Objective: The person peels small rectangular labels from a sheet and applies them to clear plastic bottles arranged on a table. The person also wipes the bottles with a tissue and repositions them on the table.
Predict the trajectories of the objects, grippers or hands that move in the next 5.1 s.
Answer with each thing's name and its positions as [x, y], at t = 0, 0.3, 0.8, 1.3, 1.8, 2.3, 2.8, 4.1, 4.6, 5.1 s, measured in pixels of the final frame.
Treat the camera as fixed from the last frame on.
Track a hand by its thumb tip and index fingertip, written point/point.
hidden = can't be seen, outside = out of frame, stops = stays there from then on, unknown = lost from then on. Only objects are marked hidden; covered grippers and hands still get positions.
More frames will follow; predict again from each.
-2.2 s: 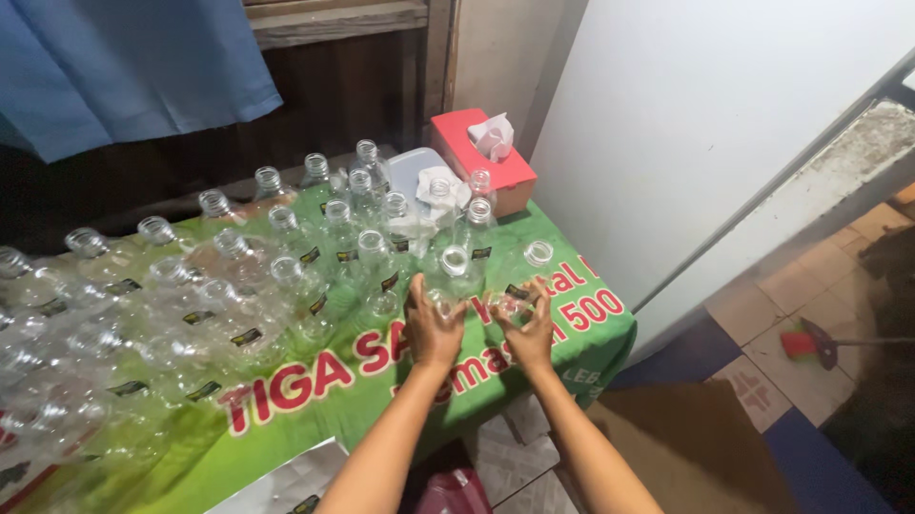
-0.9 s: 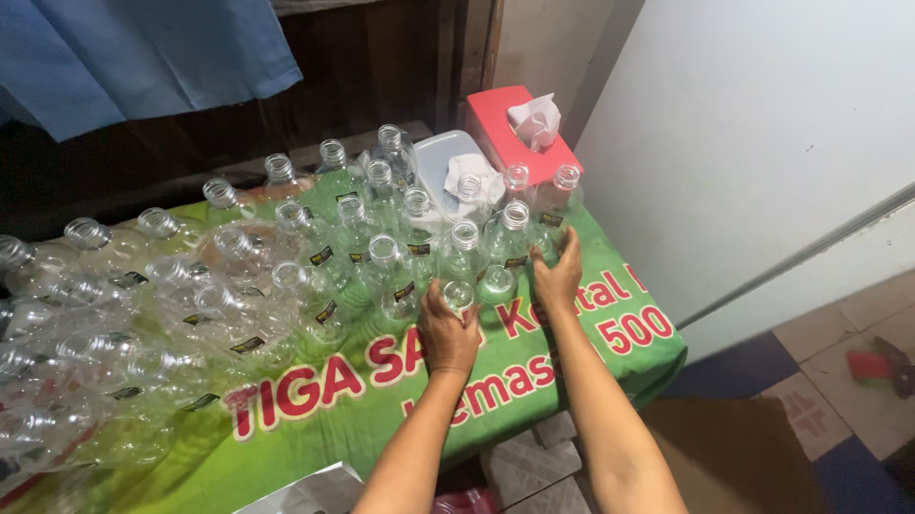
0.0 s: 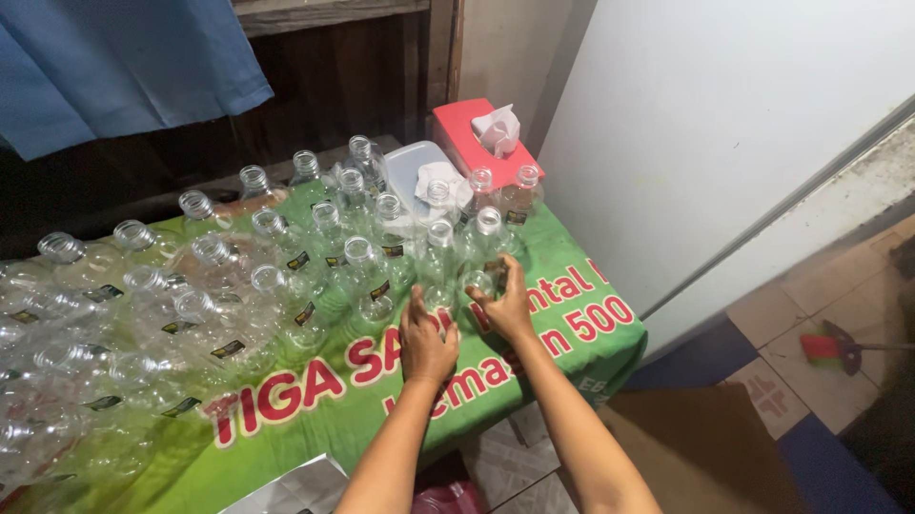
clear plastic bottle: [437, 266] [488, 261] stops
clear plastic bottle: [520, 204] [520, 204] [520, 204] [520, 204] [512, 191] [545, 190] [540, 181] stops
clear plastic bottle: [483, 254] [527, 262] [535, 244] [530, 199] stops
clear plastic bottle: [475, 201] [475, 201] [475, 201] [475, 201] [475, 201] [475, 201] [475, 201] [475, 201] [481, 207] [496, 204]
left hand: [454, 326]/[414, 286] [471, 327]/[439, 285] [487, 317]/[437, 288] [488, 316]/[441, 286] [492, 319]/[445, 286] [495, 318]/[446, 286] [494, 315]/[447, 287] [493, 312]/[462, 283] stops
right hand: [470, 290]/[500, 257] [501, 291]/[534, 263] [505, 288]/[535, 259] [537, 254]/[544, 227] [514, 245]/[512, 206] [539, 237]/[543, 199] [548, 268]/[555, 213] [520, 188]/[525, 166] [486, 186]/[486, 161] [501, 185]/[501, 159]

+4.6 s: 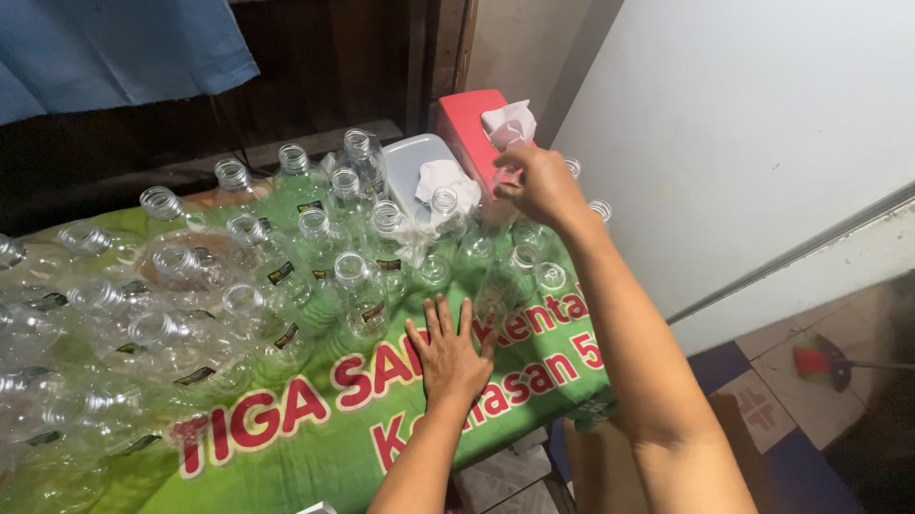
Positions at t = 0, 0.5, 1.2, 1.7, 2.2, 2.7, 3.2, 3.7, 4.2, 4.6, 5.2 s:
clear plastic bottle: [508, 286] [508, 286] [512, 286] [527, 259] [505, 259] stops
clear plastic bottle: [437, 236] [437, 236] [437, 236] [437, 236] [437, 236] [447, 243] [459, 245] [455, 237] stops
clear plastic bottle: [387, 251] [387, 251] [387, 251] [387, 251] [395, 261] [401, 269] [417, 273] [412, 253] stops
crumpled white tissue: [445, 186] [445, 186] [445, 186] [445, 186] [445, 186] [445, 186] [445, 186] [445, 186] [438, 205] [453, 204] [462, 203]
left hand: [495, 332]/[463, 298] [494, 331]/[464, 297] [494, 330]/[465, 297] [484, 328]/[480, 315] [403, 240]/[390, 209] [410, 232]/[400, 213] [430, 235]/[418, 214] [456, 290]/[456, 280] [416, 139]/[407, 171] [414, 125]/[407, 149] [410, 122]/[407, 145]
right hand: [496, 194]/[497, 166] [511, 193]/[512, 164] [524, 258]/[526, 247] [535, 221]/[540, 218] [457, 228]/[453, 203] [446, 220]/[440, 195] [464, 218]/[457, 192] [450, 191]/[440, 190] [431, 184]/[430, 184] [433, 216]/[435, 217] [440, 204]/[443, 199]

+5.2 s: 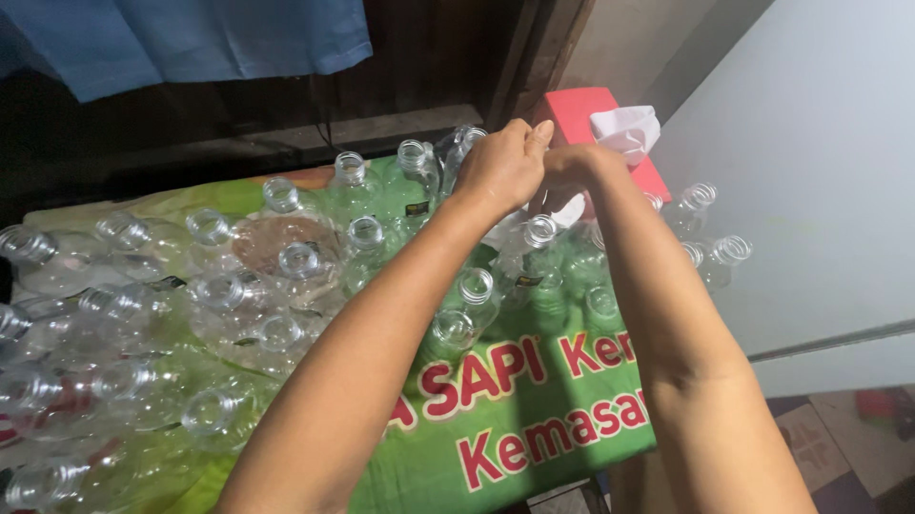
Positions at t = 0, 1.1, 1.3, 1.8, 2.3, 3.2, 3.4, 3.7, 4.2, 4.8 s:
clear plastic bottle: [465, 308] [465, 308] [465, 308] [465, 308] [508, 313] [582, 321] [594, 314] [599, 308] [605, 323] [605, 323]
clear plastic bottle: [424, 266] [424, 266] [424, 266] [424, 266] [424, 266] [424, 266] [424, 266] [424, 266] [424, 279] [424, 294]
crumpled white tissue: [563, 210] [561, 190] [550, 164] [534, 192] stops
left hand: [547, 125]/[530, 147] [546, 122]/[533, 140] [547, 128]/[535, 144] [542, 141]/[527, 146] [469, 308]/[473, 265] [526, 372]/[520, 329] [541, 379]/[534, 334] [542, 370]/[535, 325] [451, 258]/[446, 234] [417, 274]/[410, 249]
right hand: [537, 207]/[535, 200] [546, 137]/[557, 164] [547, 176]/[560, 191] [572, 169]/[588, 180] [520, 297]/[525, 265] [589, 286]/[601, 252] [600, 282]/[614, 250] [607, 281]/[622, 248] [534, 257]/[539, 236] [424, 265]/[430, 251]

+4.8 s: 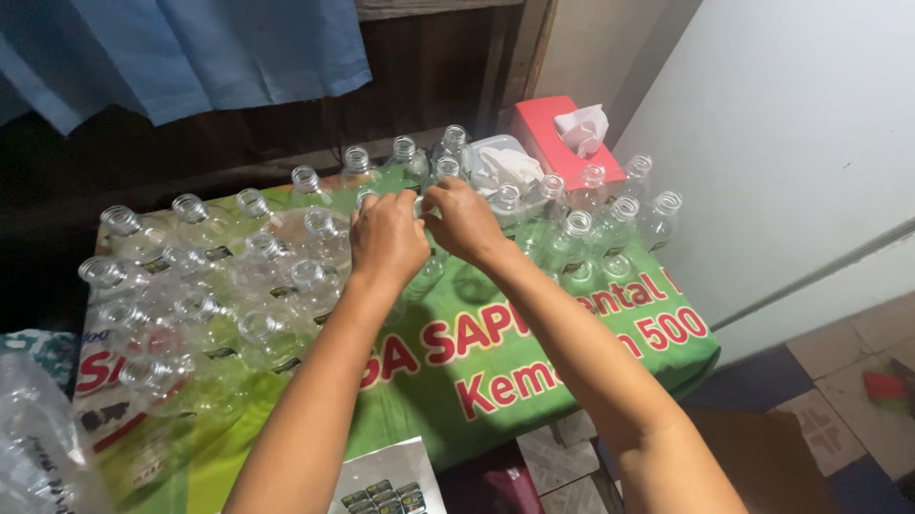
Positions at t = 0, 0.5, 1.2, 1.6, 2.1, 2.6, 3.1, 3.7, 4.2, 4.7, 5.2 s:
clear plastic bottle: [426, 246] [511, 268] [523, 272] [526, 268] [529, 263] stops
clear plastic bottle: [379, 284] [381, 293] [384, 295] [445, 287] [486, 309] [644, 292] [667, 271] [664, 271] [678, 253] stops
clear plastic bottle: [272, 347] [272, 347] [272, 347] [272, 347] [272, 347] [272, 347] [272, 347] [272, 347] [272, 347] [272, 347] [305, 351]
left hand: [419, 223]/[412, 204] [388, 263]/[385, 244] [379, 256]/[382, 240] [437, 258]/[434, 200] [488, 266]/[472, 215] [548, 354]/[525, 302] [611, 348]/[595, 289] [606, 347]/[592, 288] [412, 334]/[409, 321] [303, 361]/[255, 350] [345, 365]/[278, 344]
right hand: [424, 220]/[428, 208] [515, 242]/[522, 231] [536, 250]/[543, 235] [468, 280]/[462, 238] [488, 289]/[484, 251] [649, 269]/[667, 234] [682, 252]/[700, 223] [681, 255]/[704, 219] [496, 313]/[498, 295] [330, 361]/[343, 324] [331, 366]/[348, 326]

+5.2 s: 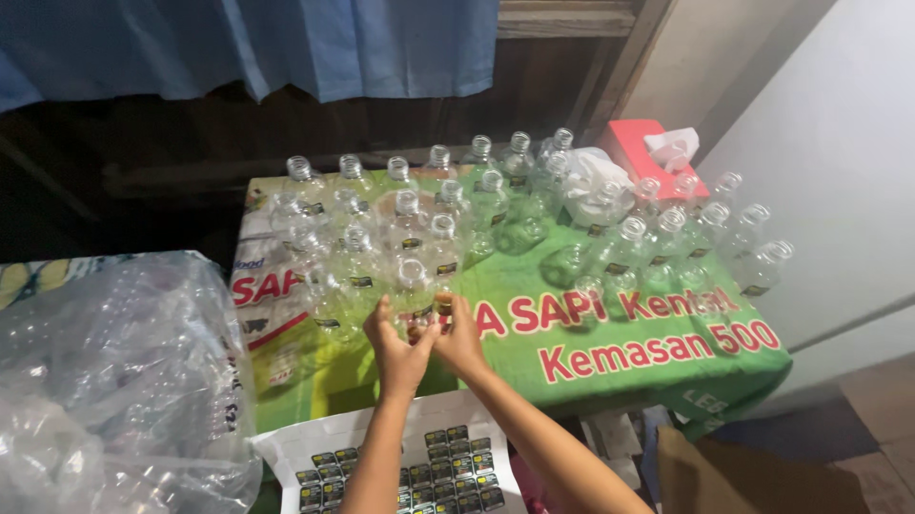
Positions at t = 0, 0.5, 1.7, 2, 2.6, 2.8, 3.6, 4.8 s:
clear plastic bottle: [415, 300] [549, 309] [710, 285] [708, 282] [718, 266] stops
clear plastic bottle: [326, 303] [326, 303] [326, 303] [326, 303] [326, 303] [326, 303] [367, 318] [684, 286]
left hand: [434, 326]/[383, 298] [536, 348]/[506, 295] [609, 349]/[596, 321] [605, 352]/[593, 325] [506, 331]/[504, 325] [366, 320]/[352, 319] [341, 330]/[343, 311] [602, 350]/[579, 311]
right hand: [419, 328]/[437, 296] [517, 328]/[554, 294] [669, 301]/[724, 294] [670, 306]/[719, 301] [531, 313]/[550, 296] [441, 328]/[455, 301] [374, 352]/[401, 301] [641, 300]/[700, 290]

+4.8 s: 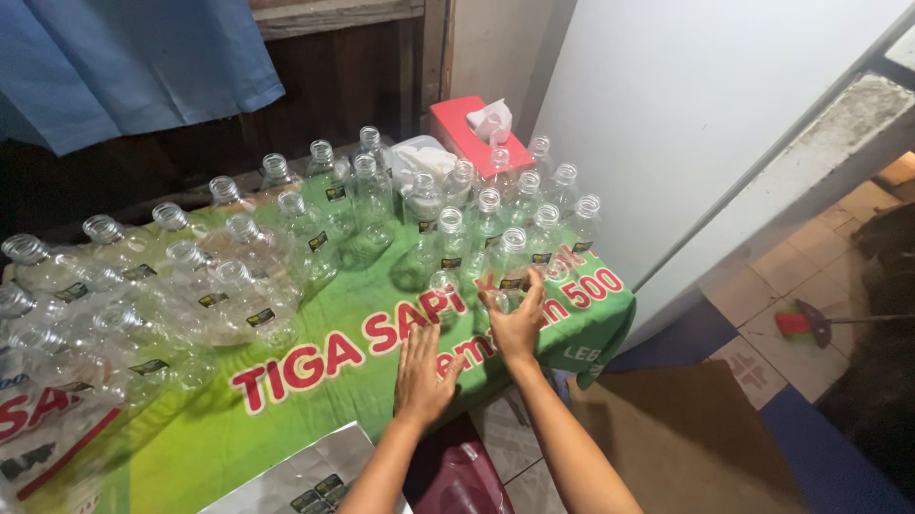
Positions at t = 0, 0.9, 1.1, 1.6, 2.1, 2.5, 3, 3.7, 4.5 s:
clear plastic bottle: [510, 273] [482, 276] [484, 276] [501, 269] [506, 266] stops
clear plastic bottle: [250, 298] [250, 298] [250, 298] [250, 298] [250, 298] [250, 298] [250, 298] [250, 298] [258, 321]
left hand: [461, 356]/[432, 323] [378, 361]/[360, 344] [385, 349]/[368, 332] [434, 323]/[417, 302] [482, 335]/[478, 278] [492, 333]/[475, 280] [491, 335]/[476, 290] [324, 345]/[297, 318] [264, 372]/[229, 330]
right hand: [484, 294]/[529, 269] [439, 300]/[494, 283] [444, 295]/[506, 280] [489, 304]/[522, 289] [482, 300]/[525, 289] [500, 303]/[526, 287] [503, 308]/[524, 288] [442, 317]/[452, 303] [284, 361]/[296, 306]

